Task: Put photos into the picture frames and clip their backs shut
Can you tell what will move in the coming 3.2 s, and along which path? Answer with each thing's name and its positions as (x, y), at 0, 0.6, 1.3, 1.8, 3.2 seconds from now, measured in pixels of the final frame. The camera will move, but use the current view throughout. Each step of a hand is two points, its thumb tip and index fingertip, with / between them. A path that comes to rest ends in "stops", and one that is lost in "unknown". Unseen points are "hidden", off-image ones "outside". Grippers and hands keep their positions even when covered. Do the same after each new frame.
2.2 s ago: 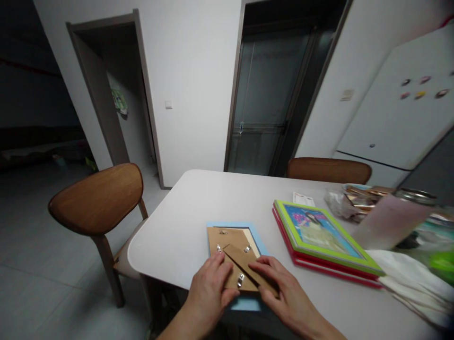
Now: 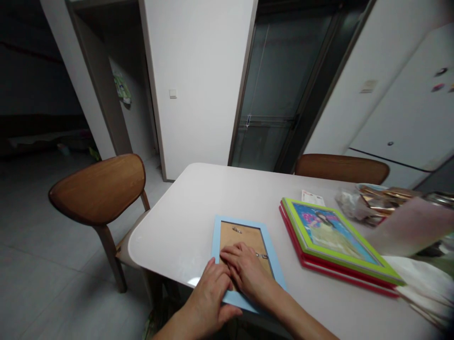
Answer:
light blue picture frame: (245, 262) (244, 266) (262, 249) (336, 223) (258, 195)
brown backing board with stand: (245, 257) (244, 263) (251, 237) hidden hidden
pink portrait photo with paper backing: hidden hidden hidden (334, 219) (258, 192)
left hand: (242, 316)/(236, 294) (241, 315)/(236, 293) (265, 300)/(251, 286) (335, 241)/(317, 223) (235, 209)/(234, 207)
right hand: (226, 261)/(220, 263) (236, 224)/(238, 229) (265, 259)/(249, 261) (360, 228)/(351, 213) (295, 205)/(296, 198)

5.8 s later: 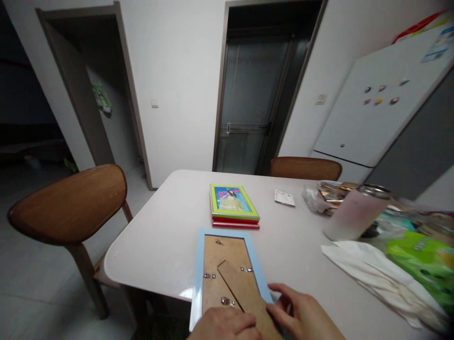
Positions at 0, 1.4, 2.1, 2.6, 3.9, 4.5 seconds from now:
light blue picture frame: (230, 281) (223, 280) (230, 275) (238, 279) (248, 281) (248, 281)
brown backing board with stand: (231, 279) (222, 278) (228, 271) (198, 262) (163, 263) (163, 263)
pink portrait photo with paper backing: (233, 196) (233, 196) (233, 196) (233, 196) (199, 262) (204, 268)
right hand: (267, 299)/(262, 284) (220, 267)/(217, 258) (238, 288)/(235, 264) (242, 266)/(240, 250) (274, 266)/(272, 248) (238, 265)/(236, 245)

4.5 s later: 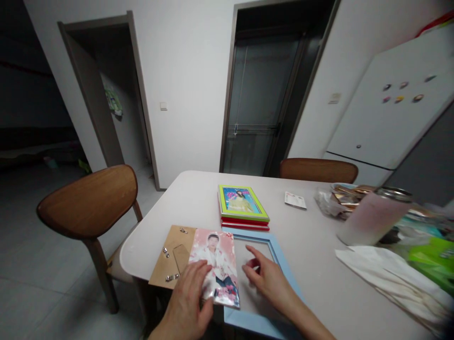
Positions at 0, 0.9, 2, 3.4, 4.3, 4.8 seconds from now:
light blue picture frame: (260, 279) (260, 279) (260, 279) (253, 267) stops
brown backing board with stand: (175, 256) (175, 256) (175, 256) (254, 265) (255, 264) (254, 261)
pink portrait photo with paper backing: (215, 265) (269, 279) (250, 271) hidden hidden hidden
left hand: (204, 296)/(211, 269) (241, 289)/(235, 261) (251, 336)/(255, 299) (245, 303)/(246, 291) (253, 328)/(246, 300) (251, 328)/(245, 298)
right hand: (249, 264)/(247, 245) (283, 263)/(284, 242) (262, 269)/(259, 253) (280, 302)/(265, 280) (269, 299)/(255, 282) (255, 289)/(242, 274)

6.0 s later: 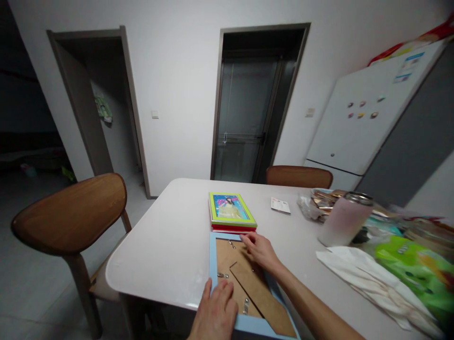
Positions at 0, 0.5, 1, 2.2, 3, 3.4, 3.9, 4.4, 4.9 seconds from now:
light blue picture frame: (247, 280) (287, 269) (312, 260) (307, 262) stops
brown backing board with stand: (245, 278) (285, 256) hidden hidden hidden hidden hidden hidden hidden
lime green picture frame: (231, 209) (231, 209) (231, 209) (231, 251) (236, 288) (237, 286) (237, 286) (234, 284) (235, 283)
brown backing board with stand: hidden hidden hidden hidden (239, 286) (238, 283) (235, 283) (232, 278) (231, 278)
blue photo of woman in dress with paper backing: (230, 208) (230, 208) (230, 208) (232, 251) hidden hidden hidden hidden hidden
left hand: outside/(238, 309) (294, 316)/(279, 292) (291, 286)/(295, 262) (230, 271)/(227, 252) outside/(259, 320) outside/(227, 321) outside/(229, 321) outside/(230, 314) outside/(229, 320)
right hand: (243, 235)/(244, 244) (283, 272)/(263, 265) (328, 249)/(322, 242) (244, 255)/(238, 235) (262, 280)/(255, 261) (257, 273)/(249, 270) (253, 268)/(248, 266) (215, 270)/(213, 274) (241, 317)/(235, 316)

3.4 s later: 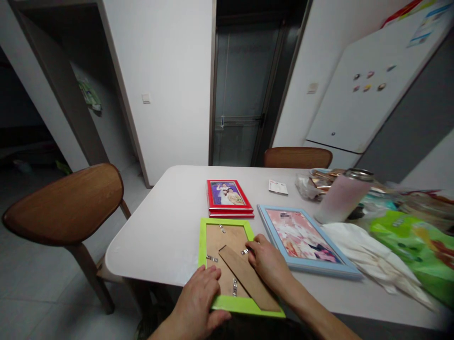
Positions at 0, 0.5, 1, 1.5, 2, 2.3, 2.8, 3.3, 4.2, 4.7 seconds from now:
lime green picture frame: (233, 264) (234, 264) (230, 263) (231, 261) (233, 264) (232, 263) (235, 258) (235, 258) (247, 256) (243, 260)
brown backing board with stand: (233, 263) (232, 262) (230, 258) (230, 259) (232, 262) (231, 262) (231, 253) (187, 246) (169, 250) (169, 250)
blue photo of woman in dress with paper backing: hidden hidden hidden hidden hidden hidden hidden (232, 252) (234, 243) (196, 253)
left hand: (231, 318)/(223, 296) (232, 319)/(226, 295) (231, 318)/(227, 289) (230, 317)/(225, 295) (231, 318)/(226, 289) (231, 318)/(224, 292) (226, 290)/(221, 262) (176, 246)/(170, 236) (251, 277)/(258, 243) (170, 264)/(172, 246)
right hand: (253, 251)/(245, 249) (249, 246)/(244, 245) (212, 251)/(210, 254) (237, 292)/(231, 291) (226, 232)/(222, 230) (225, 233)/(221, 227) (243, 264)/(235, 251) (248, 250)/(247, 237) (259, 237)/(262, 215) (265, 251)/(260, 234)

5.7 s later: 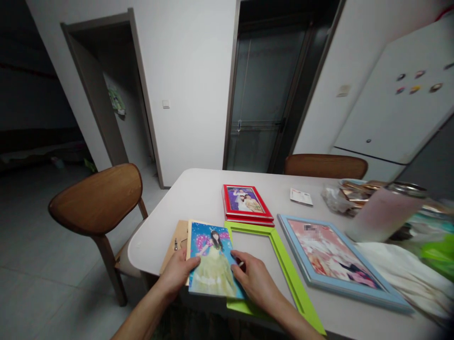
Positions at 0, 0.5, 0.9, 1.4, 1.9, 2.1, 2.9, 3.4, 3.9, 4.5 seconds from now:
brown backing board with stand: (179, 247) (179, 247) (179, 247) (179, 247) (179, 247) (179, 247) (191, 252) (259, 262) (261, 260) (264, 262)
blue photo of woman in dress with paper backing: (214, 260) (252, 269) (310, 280) (266, 265) (259, 265) (259, 267) (261, 266) hidden hidden hidden
left hand: (205, 258)/(207, 252) (231, 271)/(241, 256) (287, 315)/(296, 313) (243, 301)/(243, 273) (252, 306)/(254, 295) (228, 300)/(232, 269) (175, 278)/(178, 268) (266, 303)/(268, 289) (264, 327)/(257, 294) (262, 325)/(254, 297)
right hand: (237, 263)/(230, 252) (266, 260)/(252, 247) unknown

